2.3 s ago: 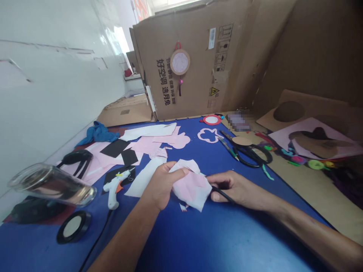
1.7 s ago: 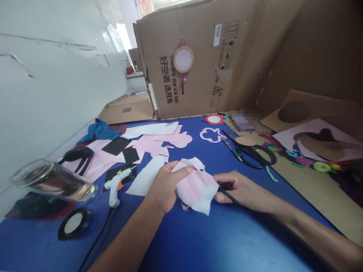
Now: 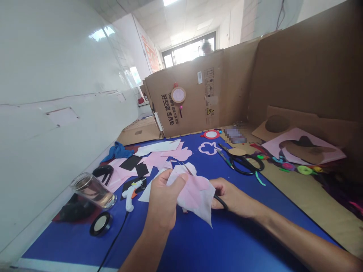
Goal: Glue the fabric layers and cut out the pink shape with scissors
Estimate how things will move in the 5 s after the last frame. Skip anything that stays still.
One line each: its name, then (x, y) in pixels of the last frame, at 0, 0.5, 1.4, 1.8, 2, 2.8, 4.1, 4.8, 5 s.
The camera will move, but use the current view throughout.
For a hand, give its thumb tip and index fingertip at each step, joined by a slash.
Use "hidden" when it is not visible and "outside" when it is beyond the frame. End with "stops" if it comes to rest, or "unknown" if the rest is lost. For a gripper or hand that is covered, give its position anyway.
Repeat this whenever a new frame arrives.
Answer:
pink and white layered fabric: (193, 193) (191, 194) (188, 195) (189, 196) (191, 197) (191, 197) (199, 196) (199, 198) (200, 198)
black-handled scissors: (204, 187) (206, 190) (204, 193) (205, 193) (204, 192) (204, 191) (187, 178) stops
left hand: (189, 173)/(185, 176) (190, 176)/(186, 176) (190, 177)/(185, 181) stops
right hand: (208, 205)/(200, 209) (208, 206)/(194, 207) (200, 207)/(188, 196) (203, 205)/(193, 201) (206, 207)/(194, 205) (207, 205)/(197, 206) (201, 210)/(206, 212) (201, 212)/(200, 213) (202, 211)/(200, 213)

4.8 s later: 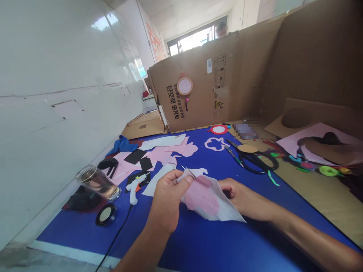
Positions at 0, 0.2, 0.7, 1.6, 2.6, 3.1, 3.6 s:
left hand: (197, 174)/(190, 180) (197, 176)/(190, 180) (196, 177)/(188, 181) (199, 183)/(195, 186) (196, 179)/(190, 189) stops
right hand: (208, 212)/(206, 212) (209, 211)/(206, 212) (210, 213)/(215, 215) (213, 217)/(224, 216) (213, 216)/(222, 212) (214, 215)/(230, 209) (219, 212)/(231, 210)

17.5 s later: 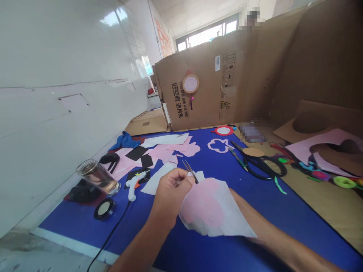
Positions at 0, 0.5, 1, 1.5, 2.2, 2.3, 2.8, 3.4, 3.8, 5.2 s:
pink and white layered fabric: (210, 209) (206, 209) (195, 203) (195, 204) (194, 208) (195, 208) (193, 207) (192, 207) (192, 209) (191, 210)
black-handled scissors: hidden (196, 181) (204, 194) (204, 193) (205, 194) stops

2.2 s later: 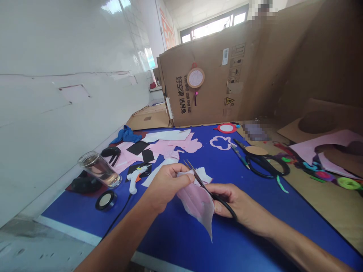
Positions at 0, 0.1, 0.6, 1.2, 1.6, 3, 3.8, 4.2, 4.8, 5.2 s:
right hand: (209, 206)/(191, 199) (210, 205)/(191, 198) (210, 205)/(192, 200) (211, 206)/(193, 201) (211, 207)/(197, 207) (209, 208)/(198, 205) (207, 207)/(198, 206) (208, 208)/(199, 207) (206, 207)/(199, 207) (207, 203)/(200, 203)

